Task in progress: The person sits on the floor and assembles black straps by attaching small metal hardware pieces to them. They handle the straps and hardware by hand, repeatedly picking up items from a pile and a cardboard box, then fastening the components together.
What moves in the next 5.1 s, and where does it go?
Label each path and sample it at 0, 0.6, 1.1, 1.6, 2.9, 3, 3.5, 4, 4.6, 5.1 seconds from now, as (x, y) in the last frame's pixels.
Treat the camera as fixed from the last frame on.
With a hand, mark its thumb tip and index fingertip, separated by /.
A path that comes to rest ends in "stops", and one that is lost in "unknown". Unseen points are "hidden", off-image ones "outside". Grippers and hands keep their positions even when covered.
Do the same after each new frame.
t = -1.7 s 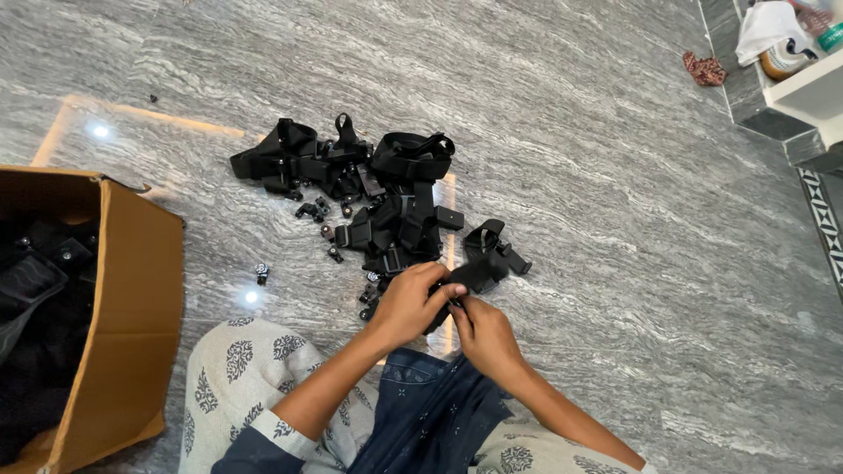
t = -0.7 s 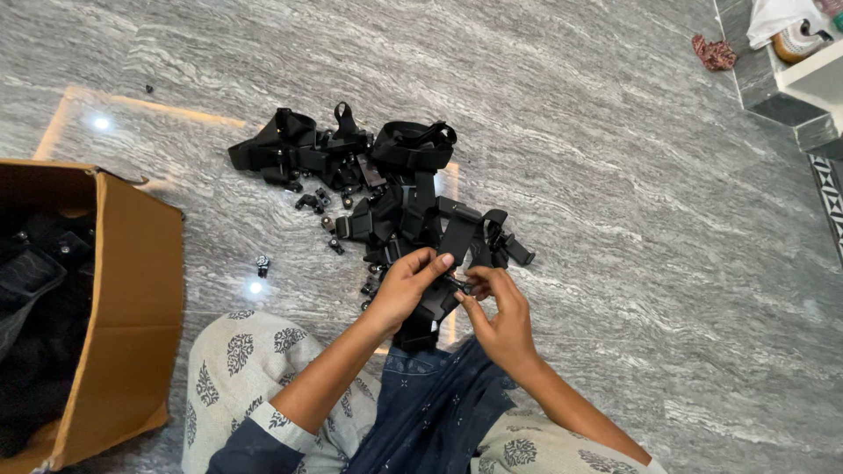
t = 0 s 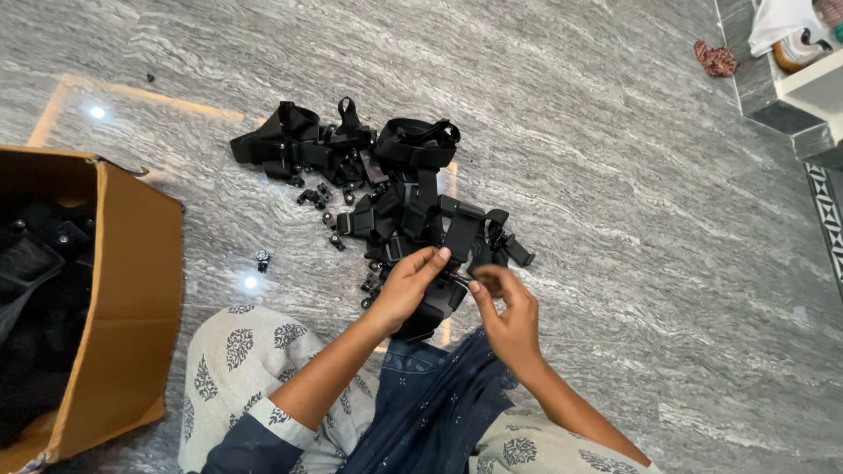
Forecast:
left hand: (446, 252)/(451, 271) (450, 263)/(449, 267) (446, 259)/(446, 265) (448, 266)/(454, 262) (450, 265)/(453, 257) (449, 263)/(452, 255) (439, 250)/(456, 263) (439, 247)/(450, 251) (446, 251)/(458, 244) (448, 255)/(459, 243)

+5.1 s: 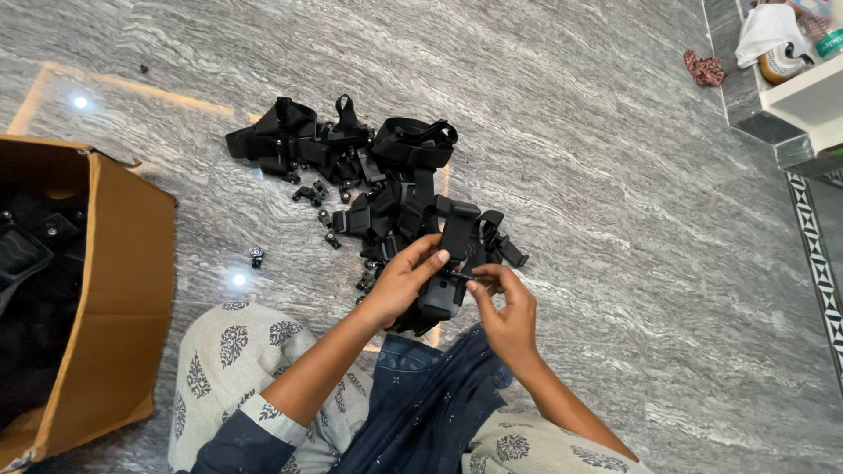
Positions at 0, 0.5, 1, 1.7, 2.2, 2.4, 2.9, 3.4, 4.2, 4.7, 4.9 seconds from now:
black head strap with phone clamp and thumbscrew: (447, 273) (450, 272) (448, 270) (448, 271) (448, 272) (450, 273) (454, 275) (449, 279) (458, 286) (437, 284) (429, 291)
left hand: (444, 253)/(454, 242) (445, 255)/(451, 239) (445, 256)/(453, 242) (444, 258)/(449, 240) (445, 258)/(448, 240) (445, 259)/(453, 243) (448, 262)/(455, 244) (461, 281)/(462, 250) (454, 290)/(467, 258) (451, 276)/(463, 261) (436, 286)/(463, 275)
right hand: (473, 281)/(477, 274) (479, 276)/(480, 271) (475, 279)/(477, 275) (475, 280)/(476, 276) (473, 283)/(478, 271) (475, 278)/(475, 279) (476, 279)/(479, 284) (480, 278)/(480, 286) (483, 279)/(474, 307) (487, 277)/(480, 283) (485, 280)/(478, 288)

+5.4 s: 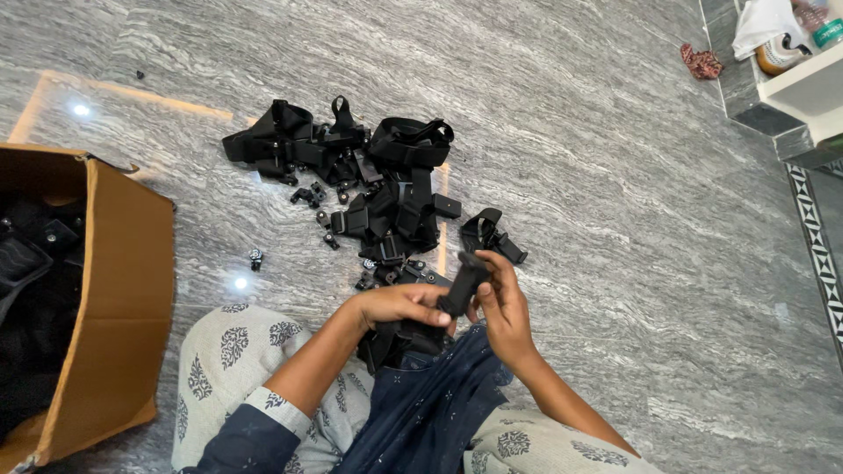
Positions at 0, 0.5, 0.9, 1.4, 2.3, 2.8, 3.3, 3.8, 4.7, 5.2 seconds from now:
black head strap with phone clamp and thumbscrew: (435, 313) (441, 313) (438, 292) (445, 285) (431, 283) (432, 282) (431, 277) (435, 281) (434, 279) (431, 276)
left hand: (448, 321)/(466, 316) (456, 330)/(469, 290) (455, 290)/(454, 259) (450, 286)/(452, 255) (445, 277)/(454, 268) (446, 277)/(449, 264) (445, 274)/(448, 258) (449, 278)/(452, 260) (448, 277)/(450, 260) (446, 275)/(450, 253)
right hand: (482, 282)/(480, 254) (475, 282)/(472, 256) (477, 275)/(479, 267) (463, 289)/(464, 300) (464, 297)/(462, 278) (460, 295)/(465, 280) (462, 288)/(465, 275) (465, 286)/(466, 283) (463, 293)/(467, 277) (466, 291)/(468, 274)

